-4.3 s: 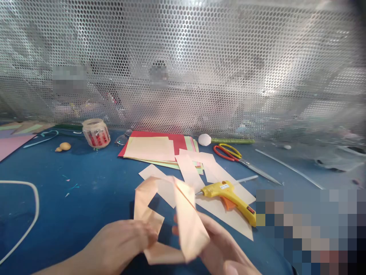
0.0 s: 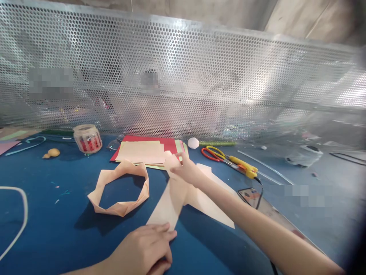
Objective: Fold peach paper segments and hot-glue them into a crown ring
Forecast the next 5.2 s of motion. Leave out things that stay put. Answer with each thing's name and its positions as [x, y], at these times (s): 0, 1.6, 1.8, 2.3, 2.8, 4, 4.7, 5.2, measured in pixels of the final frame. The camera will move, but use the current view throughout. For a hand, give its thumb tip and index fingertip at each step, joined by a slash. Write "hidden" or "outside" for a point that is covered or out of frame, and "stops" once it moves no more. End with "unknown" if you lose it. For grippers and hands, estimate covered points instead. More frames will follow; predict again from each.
bunch of peach paper strips: [184, 191] [184, 213] [183, 222] [179, 225] [180, 227] [179, 231] [178, 229] [177, 238]
left hand: [163, 260]/[166, 266] outside/[187, 267] [167, 254]/[168, 206] [170, 269]/[172, 211] outside/[174, 234] unknown
right hand: [169, 163]/[171, 160] [187, 196]/[193, 179] [184, 227]/[184, 198] [175, 238]/[177, 201] [178, 242]/[174, 202] [199, 213]/[198, 219] [189, 228]/[189, 190] [186, 261]/[180, 211]

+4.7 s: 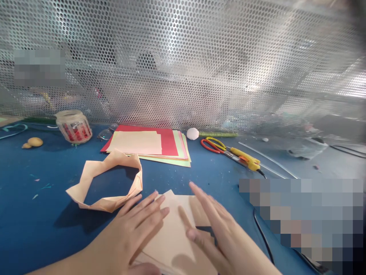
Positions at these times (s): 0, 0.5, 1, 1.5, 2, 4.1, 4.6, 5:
red and yellow scissors: [225, 150] [225, 150] [220, 147] [221, 152] [242, 123] [205, 177] stops
bunch of peach paper strips: [173, 233] [171, 243] [178, 250] [177, 257] [177, 253] [168, 215] [167, 225] [166, 220]
left hand: outside/[172, 212] outside/[174, 220] outside/[167, 216] outside/[156, 245] outside/[167, 227] unknown
right hand: [187, 231]/[188, 185] [182, 269]/[175, 211] [207, 143]/[208, 139] [203, 148]/[204, 144] [241, 111]/[238, 106] [203, 227]/[192, 207] [201, 229]/[184, 213] [196, 221]/[182, 214]

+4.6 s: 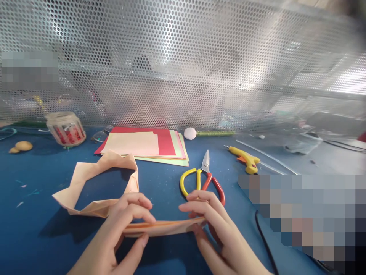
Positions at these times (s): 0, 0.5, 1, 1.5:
bunch of peach paper strips: [163, 228] [162, 222] [164, 222] [166, 219]
right hand: [201, 230]/[181, 213] [195, 222]/[179, 214] [195, 221]/[181, 209] [189, 213]/[184, 207]

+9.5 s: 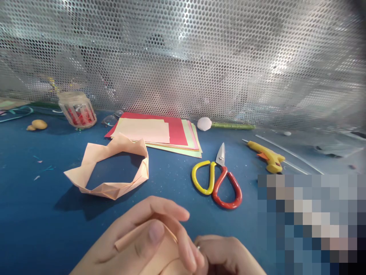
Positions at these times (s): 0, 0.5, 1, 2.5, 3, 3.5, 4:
bunch of peach paper strips: hidden [172, 222] [187, 207] [179, 216] [179, 214] stops

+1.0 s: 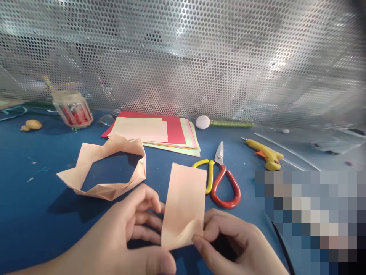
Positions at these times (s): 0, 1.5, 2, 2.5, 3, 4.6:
bunch of peach paper strips: [184, 208] [176, 218] [176, 215] stops
left hand: [175, 236]/[156, 197] [154, 240]/[158, 258] [161, 235]/[149, 250] [155, 228]/[169, 234] [150, 232]/[164, 243] [167, 248]/[168, 237]
right hand: [193, 235]/[203, 253] [193, 240]/[185, 257] [193, 233]/[175, 216] [189, 234]/[167, 220] [186, 229]/[167, 223] [186, 237]/[172, 227]

